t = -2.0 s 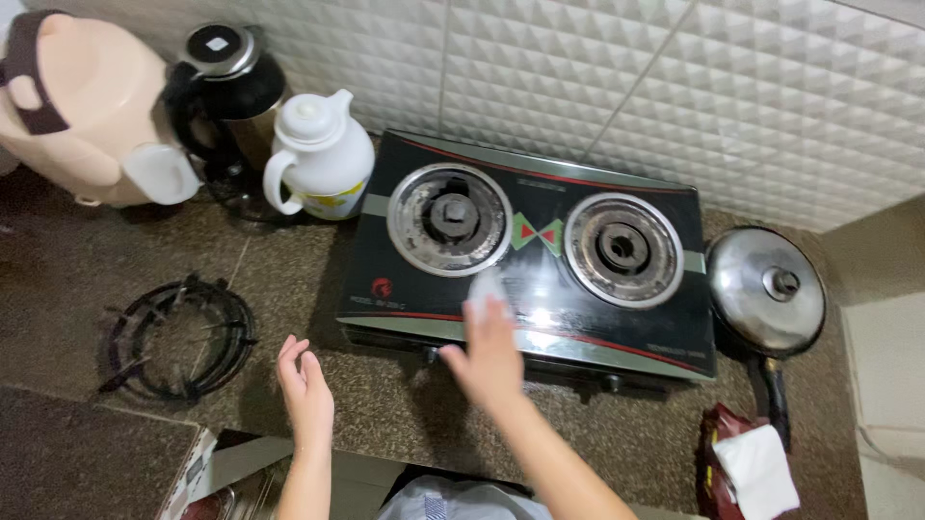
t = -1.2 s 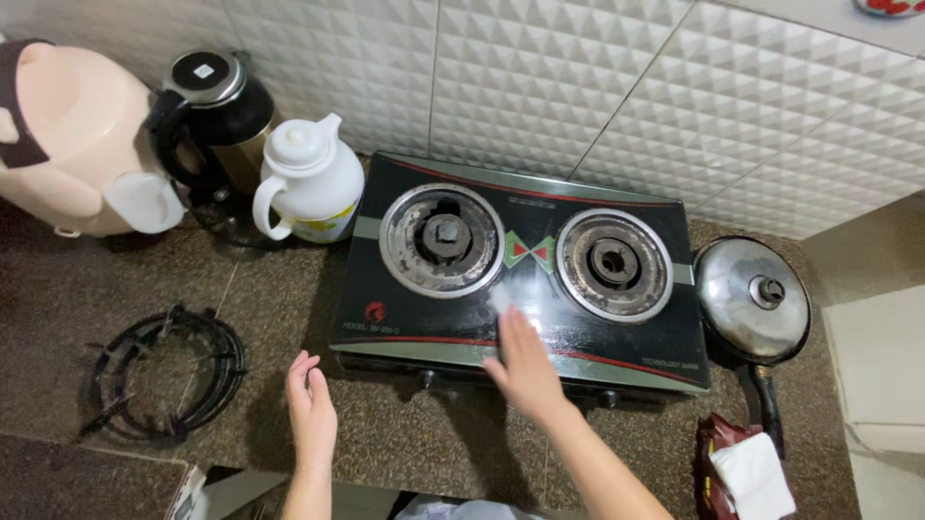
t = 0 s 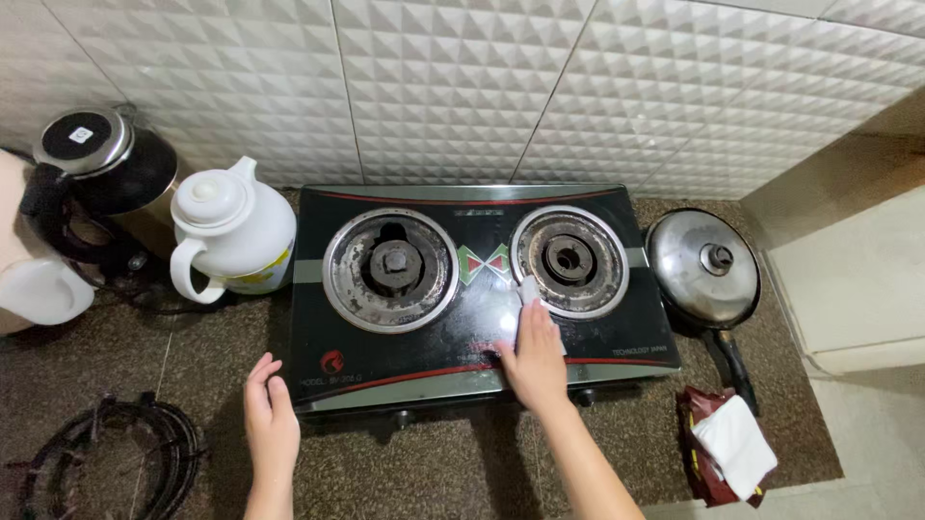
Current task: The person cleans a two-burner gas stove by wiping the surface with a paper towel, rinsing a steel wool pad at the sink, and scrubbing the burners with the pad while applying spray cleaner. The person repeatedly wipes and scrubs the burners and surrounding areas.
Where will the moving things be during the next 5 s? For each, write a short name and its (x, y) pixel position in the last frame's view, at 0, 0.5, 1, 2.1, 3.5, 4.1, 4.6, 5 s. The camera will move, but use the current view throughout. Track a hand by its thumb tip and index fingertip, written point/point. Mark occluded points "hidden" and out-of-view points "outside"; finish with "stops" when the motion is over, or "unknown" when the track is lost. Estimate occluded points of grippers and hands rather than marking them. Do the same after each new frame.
crumpled white paper towel: (530, 295) (455, 344) (654, 259) (317, 214) (521, 276) (649, 244) (490, 187) (483, 233)
left hand: (276, 378)/(278, 364) (356, 349)/(356, 331) (407, 330)/(409, 317) (215, 424)/(230, 403) (332, 371)/(348, 362) (392, 345)/(386, 328) (314, 409)/(307, 391) (305, 410)/(305, 390)
right hand: (495, 340)/(530, 301) (425, 420)/(455, 356) (620, 279)/(647, 267) (292, 282)/(302, 229) (489, 331)/(520, 292) (623, 267)/(641, 254) (481, 218)/(483, 197) (474, 288)/(483, 237)

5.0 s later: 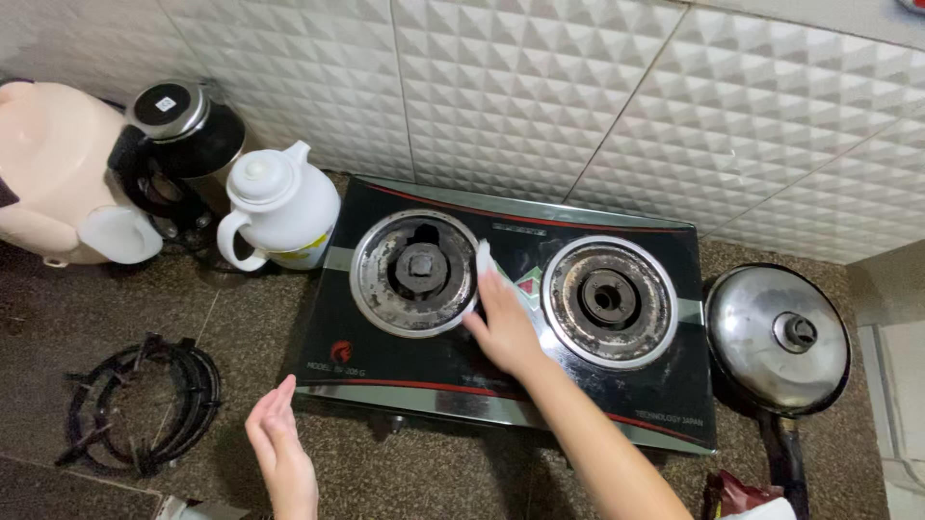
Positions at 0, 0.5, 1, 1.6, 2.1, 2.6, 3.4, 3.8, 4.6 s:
crumpled white paper towel: (486, 261) (326, 329) (364, 193) (471, 298) (304, 364) (201, 453) outside hidden hidden
left hand: (267, 413)/(277, 391) (217, 425)/(231, 400) (141, 461)/(160, 434) (193, 409)/(217, 384) (161, 439)/(186, 407) (160, 490)/(173, 463) outside (72, 448)/(68, 427) (558, 416)/(565, 402)
right hand: (467, 319)/(486, 266) (299, 417)/(323, 340) (327, 241)/(372, 197) (469, 321)/(478, 304) (320, 368)/(313, 357) (230, 439)/(227, 437) outside (301, 414)/(279, 431) (744, 510)/(797, 517)

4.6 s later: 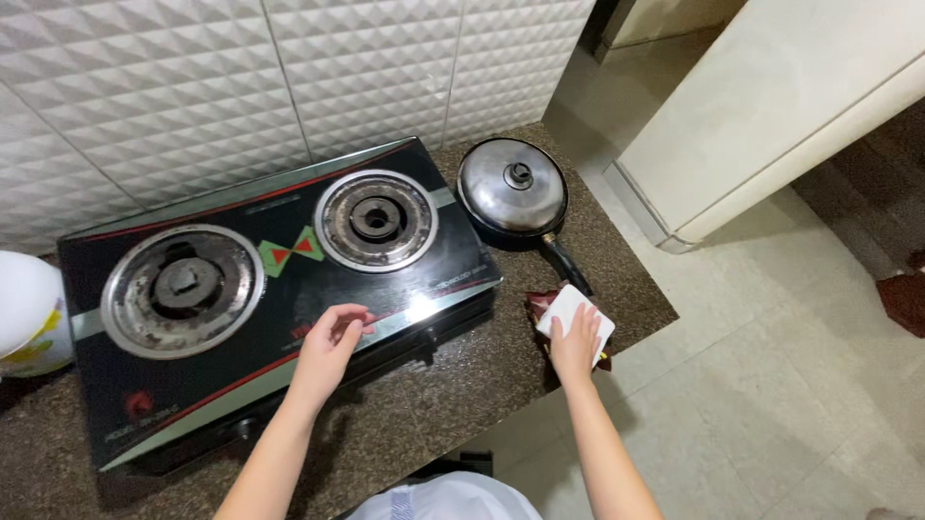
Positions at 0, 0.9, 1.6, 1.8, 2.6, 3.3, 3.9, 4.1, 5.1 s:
folded white paper towel: (572, 316) (571, 316) (466, 272) (449, 275) (307, 346) (258, 357) (85, 325) (122, 377) (281, 286)
left hand: (360, 323)/(364, 311) (302, 348)/(312, 341) (215, 403)/(242, 391) (158, 447)/(208, 426) (71, 498)/(141, 464) outside/(94, 513) outside outside (100, 442)/(93, 421)
right hand: (554, 320)/(585, 303) (575, 318)/(580, 314) (435, 305)/(441, 273) (406, 322)/(433, 269) (287, 422)/(299, 346) (228, 459)/(247, 361) (28, 407)/(67, 329) (108, 457)/(112, 381) (245, 354)/(270, 289)

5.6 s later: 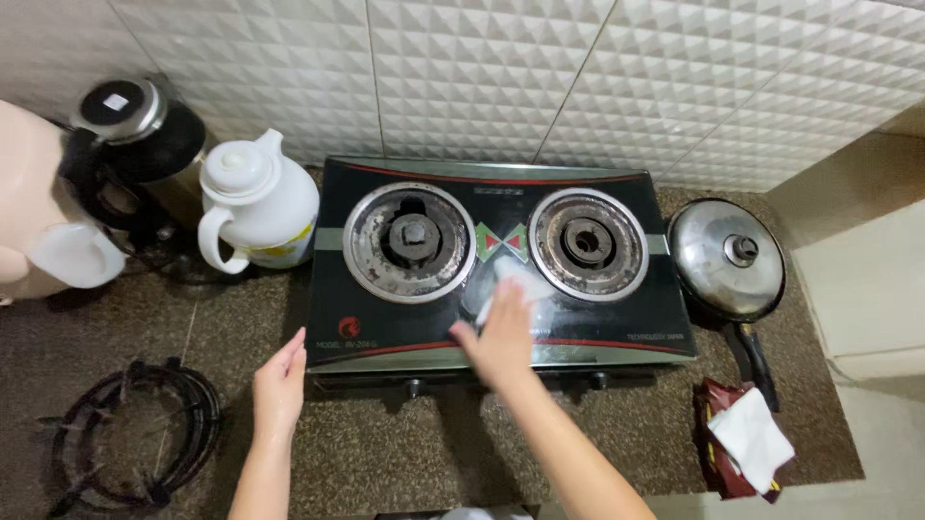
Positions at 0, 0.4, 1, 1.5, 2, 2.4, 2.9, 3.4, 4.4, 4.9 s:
folded white paper towel: (515, 286) (395, 334) (597, 342) (563, 334) (397, 334) (614, 320) (666, 226) (582, 166) (377, 143) (304, 264)
left hand: (302, 353)/(301, 334) (324, 345)/(323, 323) (499, 391)/(485, 349) (380, 387)/(362, 358) (378, 380)/(368, 341) (452, 340)/(439, 303) (484, 349)/(446, 298) (493, 352)/(454, 290) (306, 356)/(273, 323) (272, 368)/(257, 331)
right hand: (454, 327)/(503, 284) (359, 401)/(390, 334) (556, 364)/(583, 334) (496, 361)/(548, 325) (378, 396)/(387, 341) (571, 351)/(599, 314) (629, 237)/(650, 224) (534, 187)/(561, 168) (348, 177)/(367, 149) (286, 345)/(296, 277)

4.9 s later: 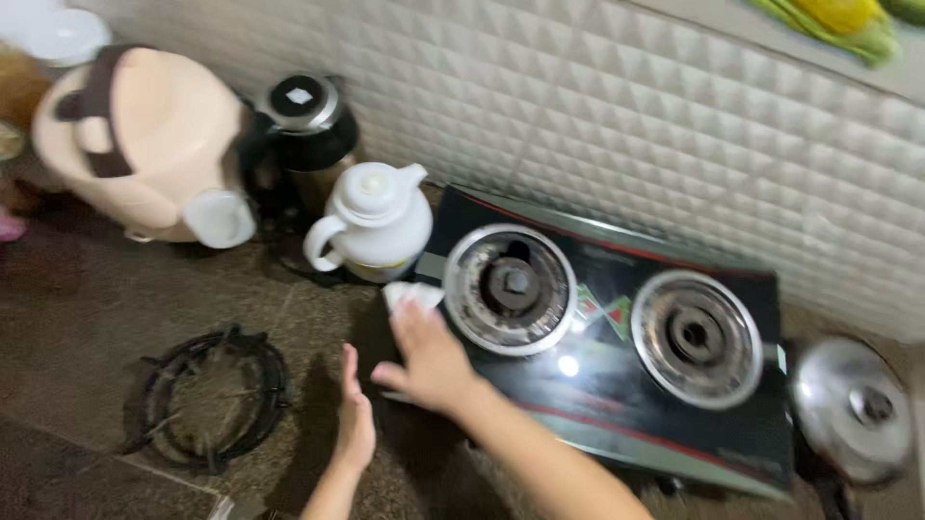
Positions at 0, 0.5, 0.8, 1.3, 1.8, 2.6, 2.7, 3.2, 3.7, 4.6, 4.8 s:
folded white paper towel: (412, 299) (688, 424) (736, 453) outside outside outside outside outside outside stops
left hand: (358, 395)/(349, 347) (385, 397)/(381, 342) (388, 411)/(383, 355) (388, 450)/(390, 413) outside outside outside outside outside outside outside
right hand: (375, 375)/(399, 308) (637, 449)/(663, 410) (668, 430)/(693, 424) (584, 452)/(493, 444) outside outside outside outside outside outside outside

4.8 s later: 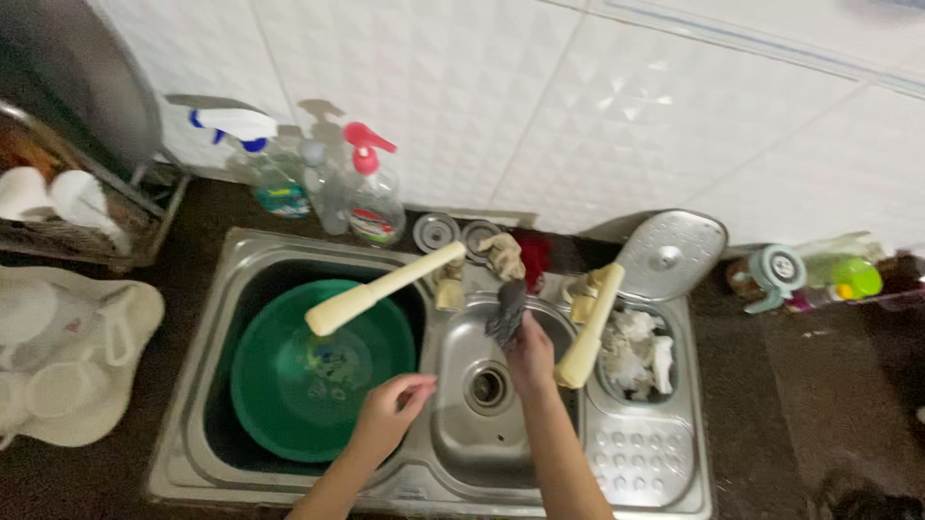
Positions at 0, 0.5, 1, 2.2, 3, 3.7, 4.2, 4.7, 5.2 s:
steel wool pad: (507, 312) (505, 349) (503, 359) (516, 401) (543, 349) (526, 358) (542, 364) (569, 390) (566, 390)
cream plastic faucet spout: (591, 325) (589, 317) (604, 291) stops
left hand: (426, 392)/(431, 378) (496, 351)/(488, 335) (492, 362)/(489, 349) (473, 396)/(469, 359) (479, 444)/(469, 398) (476, 442)/(466, 406) (478, 426)/(469, 406) (571, 395)/(567, 385) (568, 399)/(567, 398)
right hand: (528, 315)/(513, 309) (552, 348)/(546, 342) (560, 293)/(579, 291) (515, 400)/(513, 390) (532, 356)/(536, 348) (544, 360)/(538, 369) (558, 368)/(551, 366) (579, 388)/(562, 381) (588, 391)/(572, 382)

